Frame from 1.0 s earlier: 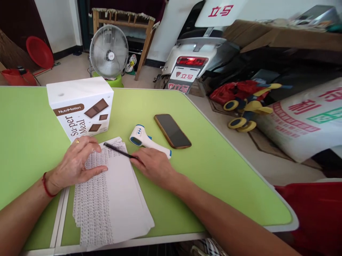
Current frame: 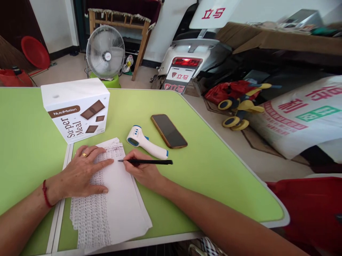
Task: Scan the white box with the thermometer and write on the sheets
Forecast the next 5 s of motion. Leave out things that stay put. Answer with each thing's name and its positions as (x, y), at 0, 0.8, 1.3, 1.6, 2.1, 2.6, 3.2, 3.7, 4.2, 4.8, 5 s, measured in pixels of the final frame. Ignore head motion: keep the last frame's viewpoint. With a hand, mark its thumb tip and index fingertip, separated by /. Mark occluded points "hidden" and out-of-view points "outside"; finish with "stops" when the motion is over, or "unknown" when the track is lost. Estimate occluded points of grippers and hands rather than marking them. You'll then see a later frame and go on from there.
white NutriMotion box: (77, 111) (77, 111) (77, 111) (77, 111) (77, 111) (77, 111) (77, 111) (76, 109) (76, 108) (105, 129) (105, 130)
white and blue infrared thermometer: (146, 143) (146, 143) (146, 143) (146, 143) (146, 143) (146, 143) (146, 143) (146, 143) (144, 134) (129, 159) (130, 160)
black pen: (146, 162) (147, 159) (151, 157) (149, 159) (152, 158) (151, 157) (164, 173) (119, 169) (112, 179) stops
left hand: (106, 190)/(113, 162) (107, 189)/(113, 162) (107, 189)/(113, 162) (107, 189)/(113, 162) (107, 189)/(113, 162) (106, 189)/(113, 162) (107, 187)/(112, 161) (79, 135)/(58, 115) (83, 137)/(68, 124) (100, 149)/(91, 139) (99, 149)/(92, 140)
right hand: (125, 163)/(126, 165) (126, 163)/(127, 165) (129, 160)/(130, 161) (128, 161)/(129, 163) (130, 159)/(132, 161) (130, 158)/(132, 161) (141, 153)/(135, 153) (139, 154)/(129, 147) (140, 146)/(141, 134) (125, 178)/(126, 177) (124, 180)/(123, 176)

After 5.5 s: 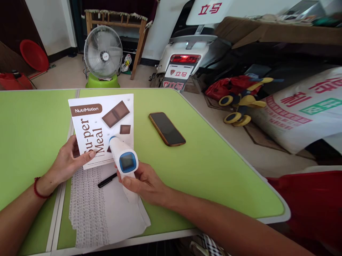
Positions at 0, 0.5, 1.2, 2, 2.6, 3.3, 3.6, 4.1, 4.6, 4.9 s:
white NutriMotion box: (103, 131) (103, 131) (97, 121) (82, 112) stops
white and blue infrared thermometer: (125, 161) (124, 161) (141, 144) (150, 139) stops
black pen: (110, 179) (110, 179) (110, 179) (119, 172) (150, 161) (141, 160) (144, 159) stops
left hand: (97, 152)/(91, 141) (96, 151)/(90, 141) (93, 148)/(81, 133) (77, 143)/(63, 135) (108, 190)/(113, 164) stops
right hand: (121, 180)/(118, 175) (120, 182)/(117, 177) (133, 157)/(131, 146) (134, 161)/(132, 163) (123, 165)/(123, 163) (122, 164)/(124, 166) (123, 162)/(125, 164) stops

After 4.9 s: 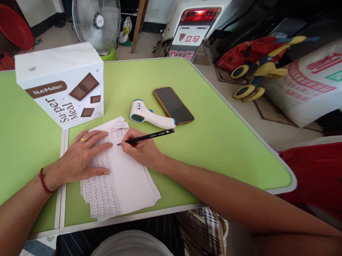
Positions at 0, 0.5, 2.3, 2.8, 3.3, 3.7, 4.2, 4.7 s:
white NutriMotion box: (64, 85) (64, 85) (64, 85) (64, 85) (64, 85) (66, 86) (60, 89) (88, 106)
white and blue infrared thermometer: (150, 117) (150, 117) (150, 117) (150, 117) (150, 117) (144, 116) (135, 142) (120, 149)
black pen: (146, 137) (146, 136) (149, 160) stops
left hand: (109, 172)/(112, 146) (109, 172)/(112, 146) (107, 173)/(111, 147) (108, 174)/(112, 146) (92, 146)/(77, 129) (77, 124)/(63, 101) (70, 126)/(65, 111) (87, 131)/(80, 121)

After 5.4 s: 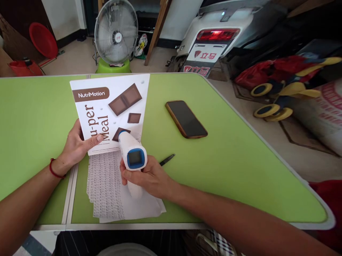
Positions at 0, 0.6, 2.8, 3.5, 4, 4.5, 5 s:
white NutriMotion box: (111, 112) (111, 112) (93, 101) stops
white and blue infrared thermometer: (133, 157) (133, 157) (159, 133) stops
black pen: (163, 162) (163, 162) (173, 152) (165, 149) stops
left hand: (104, 137)/(96, 124) (105, 137)/(97, 124) (97, 138)/(51, 105) (117, 170)/(120, 156) stops
right hand: (120, 174)/(124, 173) (119, 174)/(126, 172) (144, 154)/(144, 152) (140, 150)/(143, 152) stops

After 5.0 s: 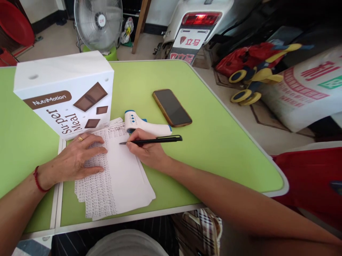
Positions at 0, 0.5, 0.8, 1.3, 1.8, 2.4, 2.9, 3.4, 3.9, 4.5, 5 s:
white NutriMotion box: (67, 95) (67, 95) (67, 95) (67, 95) (67, 95) (68, 95) (69, 95) (88, 108) (95, 111) (98, 112) (100, 111)
white and blue infrared thermometer: (145, 125) (145, 125) (145, 125) (145, 125) (145, 125) (145, 125) (140, 125) (137, 158) (127, 159) (126, 160) (128, 158)
black pen: (151, 141) (152, 140) (154, 139) (155, 138) (167, 143) (121, 156) (129, 147) stops
left hand: (104, 167)/(107, 153) (103, 167)/(107, 153) (103, 166)/(107, 153) (103, 166)/(107, 154) (103, 166)/(107, 153) (67, 121)/(29, 95) (84, 128)/(70, 113) (87, 135)/(77, 119) (96, 138)/(84, 123) (97, 140)/(84, 122) (94, 139)/(83, 123)
right hand: (129, 144)/(132, 147) (129, 145)/(133, 146) (131, 143)/(135, 146) (131, 142)/(136, 145) (139, 135)/(138, 137) (134, 147)/(134, 150) (140, 134)/(140, 121) (134, 180)/(133, 172) (124, 181)/(128, 170) (123, 180)/(129, 173) (125, 178)/(122, 170)

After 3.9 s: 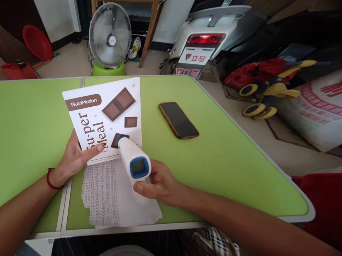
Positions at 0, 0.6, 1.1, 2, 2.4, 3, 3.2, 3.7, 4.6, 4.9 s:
white NutriMotion box: (106, 119) (108, 121) (110, 119) (86, 99) (79, 100) (83, 102) stops
white and blue infrared thermometer: (135, 164) (134, 166) (136, 164) (141, 138) (142, 134) (145, 133) (150, 134) stops
black pen: (136, 155) (136, 155) (136, 155) (136, 155) (136, 155) (136, 155) (136, 155) (147, 136) (160, 156) (158, 158)
left hand: (105, 144)/(95, 129) (106, 146)/(95, 129) (103, 145)/(94, 129) (90, 136)/(75, 114) (87, 132)/(69, 112) (85, 134)/(55, 107) (84, 139)/(36, 109) (109, 167)/(112, 150) (112, 184)/(118, 161) (111, 184)/(118, 161)
right hand: (131, 187)/(134, 177) (130, 186)/(135, 180) (131, 184)/(129, 176) (143, 148)/(141, 135) (142, 141)/(143, 132) (145, 139)/(145, 129) (151, 141)/(145, 132) (144, 150)/(151, 154) (135, 157)/(137, 160) (134, 159)/(137, 162)

